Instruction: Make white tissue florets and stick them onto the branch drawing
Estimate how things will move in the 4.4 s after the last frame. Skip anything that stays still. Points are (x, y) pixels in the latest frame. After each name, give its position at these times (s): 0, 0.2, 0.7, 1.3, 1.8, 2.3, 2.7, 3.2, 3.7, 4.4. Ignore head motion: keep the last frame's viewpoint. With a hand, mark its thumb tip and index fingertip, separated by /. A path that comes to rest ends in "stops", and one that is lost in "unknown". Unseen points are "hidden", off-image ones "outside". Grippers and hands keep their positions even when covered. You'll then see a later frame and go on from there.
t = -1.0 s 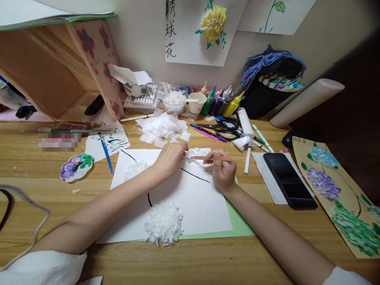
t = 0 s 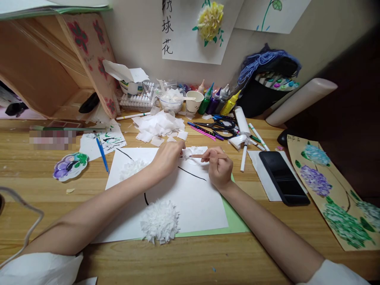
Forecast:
wooden stick: (203, 156) (202, 156) (203, 154) (204, 153) (210, 149) (211, 149) (211, 149) (224, 153) (213, 158) (211, 154)
white tissue piece: hidden hidden hidden hidden (170, 143) (170, 142) (172, 142) (198, 163) (196, 159) (193, 156)
left hand: (176, 153)/(183, 153) (176, 153)/(183, 153) (175, 153)/(183, 153) (175, 154)/(182, 154) (166, 138)/(166, 135) (165, 140)/(164, 142) (166, 140)/(168, 138) (191, 159)/(194, 155) (188, 153)/(192, 149) (167, 161)/(166, 153)
right hand: (212, 152)/(203, 160) (206, 151)/(200, 160) (210, 149)/(202, 159) (215, 146)/(205, 155) (231, 139)/(218, 147) (231, 140)/(217, 148) (232, 140)/(219, 148) (250, 143)/(233, 152) (220, 154)/(211, 161) (221, 147)/(211, 155)

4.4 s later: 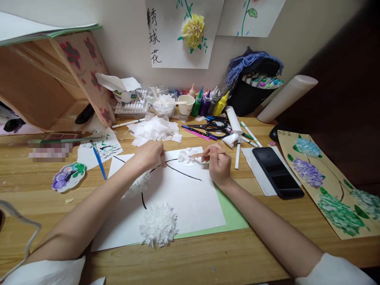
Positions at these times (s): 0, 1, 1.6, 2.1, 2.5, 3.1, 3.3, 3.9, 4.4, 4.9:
wooden stick: (204, 154) (203, 154) (201, 158) (202, 154) (210, 150) (212, 151) (214, 151) (202, 163) (201, 157) (204, 157)
white tissue piece: (154, 146) (154, 146) (154, 146) (154, 146) (154, 146) (173, 142) (191, 162) (189, 162) (184, 157) (183, 157)
left hand: (163, 164)/(162, 157) (163, 164)/(163, 159) (163, 165)/(163, 160) (162, 165)/(162, 160) (156, 136)/(148, 142) (174, 143)/(170, 146) (187, 160)/(184, 163) (182, 158)/(181, 161) (162, 161)/(163, 161) (162, 162)/(163, 163)
right hand: (212, 147)/(204, 156) (211, 146)/(203, 155) (207, 154)/(200, 161) (212, 147)/(204, 156) (229, 140)/(217, 150) (235, 142)/(220, 150) (235, 144)/(221, 152) (208, 162)/(200, 168) (205, 152)/(199, 160) (218, 149)/(206, 159)

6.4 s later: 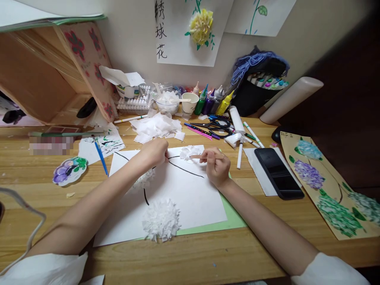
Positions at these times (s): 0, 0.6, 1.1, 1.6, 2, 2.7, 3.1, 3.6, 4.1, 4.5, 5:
wooden stick: (202, 157) (203, 153) (205, 160) (203, 157) (203, 149) (219, 146) (214, 149) (213, 151) (204, 154) (206, 160) (206, 164)
white tissue piece: (180, 135) (180, 135) (180, 135) (180, 135) (180, 135) (180, 135) (181, 134) (181, 132) (187, 159) stops
left hand: (165, 159)/(166, 160) (165, 160)/(166, 160) (164, 160)/(166, 160) (165, 160)/(166, 160) (165, 160)/(166, 160) (179, 136)/(179, 138) (176, 135)/(177, 136) (178, 135)/(178, 136) (183, 161)/(184, 160) (180, 155)/(183, 154) (181, 156)/(184, 153)
right hand: (209, 153)/(201, 160) (209, 147)/(202, 155) (214, 157)/(205, 165) (207, 153)/(200, 160) (208, 141)/(202, 151) (236, 134)/(223, 143) (233, 137)/(220, 147) (229, 140)/(217, 150) (216, 145)/(207, 153) (220, 153)/(208, 161) (219, 161)/(208, 167)

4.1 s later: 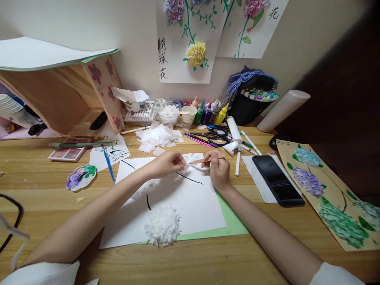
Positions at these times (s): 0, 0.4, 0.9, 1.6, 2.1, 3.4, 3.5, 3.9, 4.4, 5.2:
wooden stick: (202, 161) (204, 166) (203, 170) (199, 162) (200, 161) (195, 157) (194, 158) (185, 157) (211, 157) (206, 161)
white tissue piece: (158, 151) (158, 151) (158, 151) hidden hidden hidden hidden hidden (158, 152) (175, 164)
left hand: (183, 168)/(184, 167) (180, 163)/(183, 161) (181, 163)/(184, 161) (159, 160)/(162, 161) (157, 160)/(163, 161) (158, 160)/(162, 161) (157, 160)/(162, 161) (158, 160)/(162, 161) (155, 153)/(155, 151) (176, 160)/(176, 161)
right hand: (213, 152)/(205, 161) (215, 160)/(206, 167) (214, 167)/(206, 173) (204, 156)/(198, 164) (213, 152)/(203, 161) (201, 151)/(195, 160) (198, 151)/(194, 161) (183, 146)/(185, 155) (222, 146)/(213, 155) (221, 149)/(212, 158)

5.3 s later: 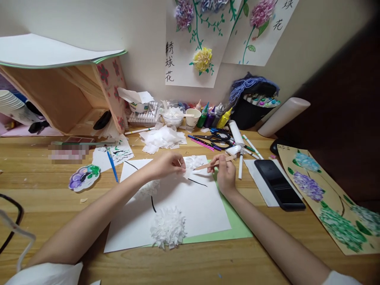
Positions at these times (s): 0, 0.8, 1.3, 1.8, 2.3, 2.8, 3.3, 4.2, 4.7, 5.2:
wooden stick: (208, 165) (206, 164) (204, 170) (203, 165) (203, 167) (201, 162) (202, 166) (200, 157) (199, 170) (192, 157)
white tissue piece: (188, 171) (194, 165) (194, 167) (191, 165) (190, 165) (189, 165) (189, 165) hidden hidden hidden
left hand: (184, 170)/(184, 170) (191, 167)/(192, 165) (192, 164)/(194, 162) (169, 162)/(173, 161) (165, 163)/(170, 164) stops
right hand: (222, 155)/(213, 163) (219, 161)/(209, 166) (208, 169)/(201, 172) (206, 159)/(201, 167) (211, 162)/(204, 169) (209, 156)/(203, 163) (211, 161)/(203, 168) (209, 146)/(202, 157) (201, 171)/(197, 174) (195, 144)/(194, 155)

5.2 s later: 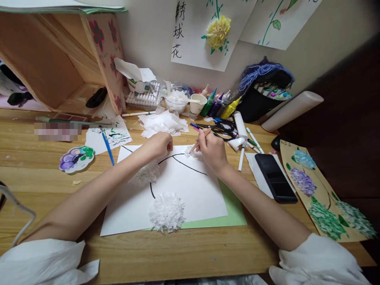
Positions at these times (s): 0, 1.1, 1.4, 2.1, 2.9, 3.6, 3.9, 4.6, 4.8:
wooden stick: (195, 146) (212, 152) (212, 152) (211, 155) (205, 154) (206, 159) (204, 155) (202, 148) (204, 152)
white tissue piece: hidden (149, 133) (147, 133) (193, 153) stops
left hand: (164, 150)/(171, 152) (150, 136)/(146, 134) (148, 133)/(146, 133) (187, 154)/(187, 155) (161, 151)/(162, 152) stops
right hand: (200, 131)/(198, 143) (227, 143)/(217, 150) (229, 144)/(218, 151) (225, 151)/(214, 156) (211, 150)/(203, 157) (218, 154)/(207, 161) (211, 152)/(203, 157) (207, 137)/(202, 149) (212, 145)/(203, 155)

